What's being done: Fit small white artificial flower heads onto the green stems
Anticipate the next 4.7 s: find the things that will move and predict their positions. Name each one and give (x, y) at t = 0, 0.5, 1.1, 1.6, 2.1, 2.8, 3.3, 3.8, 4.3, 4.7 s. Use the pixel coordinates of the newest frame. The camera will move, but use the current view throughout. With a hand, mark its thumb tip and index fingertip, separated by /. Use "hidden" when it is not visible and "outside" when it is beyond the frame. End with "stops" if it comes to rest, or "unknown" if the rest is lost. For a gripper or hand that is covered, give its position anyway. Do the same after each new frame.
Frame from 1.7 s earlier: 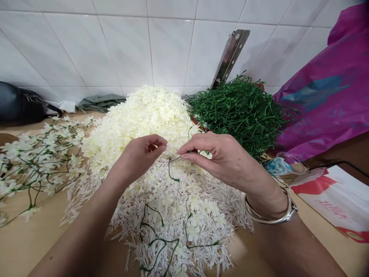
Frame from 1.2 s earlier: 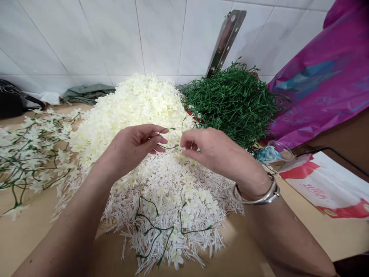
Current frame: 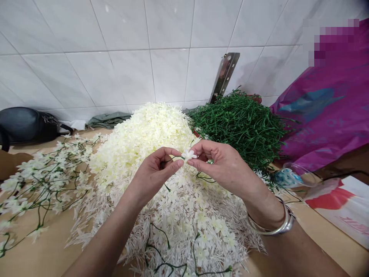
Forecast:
thin green branched stem: (168, 164) (171, 160) (166, 173) (164, 172) (161, 176) (155, 174) (151, 173) (148, 173) (159, 181) (162, 183)
small white flower head: (189, 155) (188, 157) (181, 156) (185, 156) (186, 160) (183, 156) (182, 155) (181, 155) (184, 152) (186, 149)
left hand: (187, 160)/(182, 158) (186, 160)/(177, 155) (183, 153)/(177, 158) (186, 156)/(184, 161) (184, 164)/(184, 165) (190, 159)/(177, 168) (181, 155)/(179, 156) (182, 156)/(177, 154) (181, 158)/(180, 159) (181, 158)/(178, 157)
right hand: (188, 160)/(190, 161) (189, 160)/(191, 165) (188, 159)/(182, 163) (192, 155)/(189, 159) (189, 162)/(181, 155) (182, 156)/(186, 158) (175, 160)/(184, 157) (181, 154)/(181, 156) (183, 150)/(185, 153) (182, 149)/(183, 151)

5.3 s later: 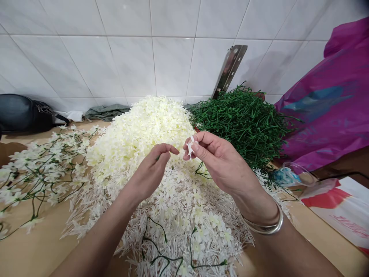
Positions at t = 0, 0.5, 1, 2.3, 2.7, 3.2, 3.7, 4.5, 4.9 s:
thin green branched stem: (158, 158) hidden hidden (179, 152) (178, 156) (179, 154) (175, 155) (175, 168) (176, 170)
small white flower head: (191, 146) (174, 163) (183, 153) (188, 154) (185, 152) (186, 153) (181, 151) (186, 151) (185, 150)
left hand: (170, 153)/(177, 155) (163, 168)/(169, 174) (180, 161)/(179, 170) (185, 152)/(184, 159) (181, 152)/(181, 159) (182, 152)/(181, 160) (184, 151)/(183, 161) (183, 148)/(181, 158) (184, 153)/(183, 159)
right hand: (186, 144)/(187, 150) (173, 163)/(177, 168) (180, 151)/(182, 154) (184, 152)/(187, 156) (183, 152)/(186, 156) (183, 151)/(185, 157) (179, 147)/(183, 153) (184, 147)/(183, 144) (185, 152)/(187, 151)

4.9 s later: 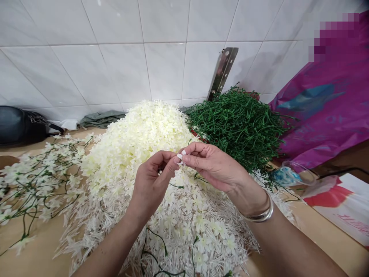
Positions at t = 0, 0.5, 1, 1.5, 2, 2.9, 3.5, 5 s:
thin green branched stem: (173, 178) (167, 182) (153, 154) (153, 158) (169, 160) (158, 181) (150, 198) (159, 185)
small white flower head: (181, 156) (175, 151) hidden hidden hidden hidden hidden hidden
small white flower head: hidden hidden hidden (183, 172) (191, 164) (194, 191) (182, 205) (190, 185)
left hand: (180, 159)/(179, 165) (173, 153)/(173, 157) (161, 149)/(167, 149) (170, 160)/(169, 143) (183, 175)/(183, 169) (169, 169)/(168, 176) (168, 194)/(166, 188) (170, 195)/(174, 195)
right hand: (180, 159)/(183, 157) (183, 157)/(187, 151) (202, 170)/(197, 177) (190, 172)/(190, 182) (190, 163)/(203, 175) (189, 195)/(199, 213) (179, 211)/(191, 231) (197, 192)/(190, 191)

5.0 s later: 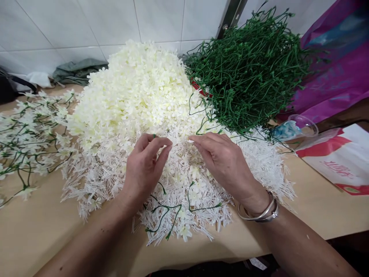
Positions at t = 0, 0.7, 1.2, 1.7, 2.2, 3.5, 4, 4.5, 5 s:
thin green branched stem: (155, 138) (156, 149) (159, 154) (160, 171) (156, 159) (156, 163) (161, 165) (163, 164) (162, 162)
small white flower head: (188, 138) (179, 155) (178, 154) (179, 154) (169, 149) (172, 153) (179, 152) stops
left hand: (168, 148)/(172, 147) (171, 147)/(159, 137) (177, 155)/(167, 138) (179, 157)/(178, 153) (173, 147)/(164, 151) (171, 151)/(168, 152) (173, 158)/(177, 151) stops
right hand: (196, 144)/(188, 144) (183, 157)/(185, 172) (182, 158)/(196, 172) (182, 158)/(193, 172) (186, 148)/(194, 165) (176, 159)/(184, 175) (179, 158)/(187, 174) (180, 154)/(190, 172) (180, 155)/(194, 170)

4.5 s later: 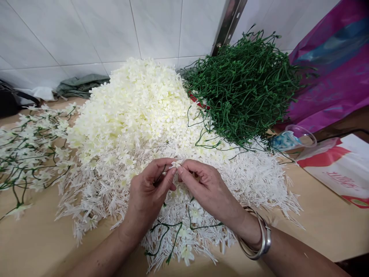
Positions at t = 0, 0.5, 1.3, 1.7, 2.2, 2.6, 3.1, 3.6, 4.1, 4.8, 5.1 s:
thin green branched stem: (162, 178) (161, 176) (159, 178) (159, 178) (158, 172) (155, 178) (157, 177) (157, 159) (151, 167) (167, 163) (170, 166)
small white flower head: (177, 164) (175, 165) (177, 165) (179, 164) (181, 161) (180, 163) (179, 165) (189, 159) (170, 180) (186, 169) (186, 166)
left hand: (175, 170)/(174, 163) (173, 170)/(174, 163) (175, 171)/(176, 165) (175, 171)/(178, 165) (174, 169)/(174, 162) (177, 171)/(174, 170) (175, 169)/(173, 175) (155, 158)/(152, 140) (146, 149)/(145, 138) (160, 165)/(169, 159) (169, 165)/(176, 167)
right hand: (179, 168)/(189, 187) (179, 170)/(194, 186) (179, 171)/(192, 187) (180, 165)/(186, 181) (180, 162)/(183, 163) (177, 164)/(184, 167) (178, 162)/(182, 166) (186, 157)/(187, 161) (167, 182)/(170, 187) (183, 166)/(187, 168) (184, 163)/(185, 164)

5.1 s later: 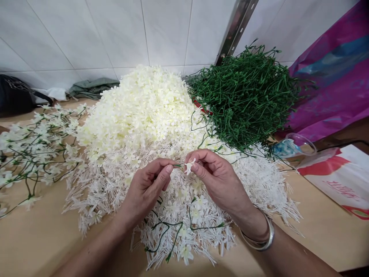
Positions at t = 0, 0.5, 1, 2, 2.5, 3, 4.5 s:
thin green branched stem: (174, 166) (176, 170) (175, 173) (171, 181) (170, 180) (171, 182) hidden
small white flower head: (190, 167) (186, 169) (184, 170) (180, 167) (178, 165) (181, 167) hidden
left hand: (173, 165)/(179, 168) (180, 168)/(183, 172) (178, 171)/(182, 174) (177, 169)/(181, 175) (177, 167)/(179, 176) (175, 165)/(176, 174) unknown
right hand: (187, 164)/(189, 165) (183, 169)/(184, 170) (180, 168)/(180, 170) (178, 165)/(179, 171) (177, 164)/(180, 167) (185, 163)/(180, 160) (189, 158)/(186, 159)

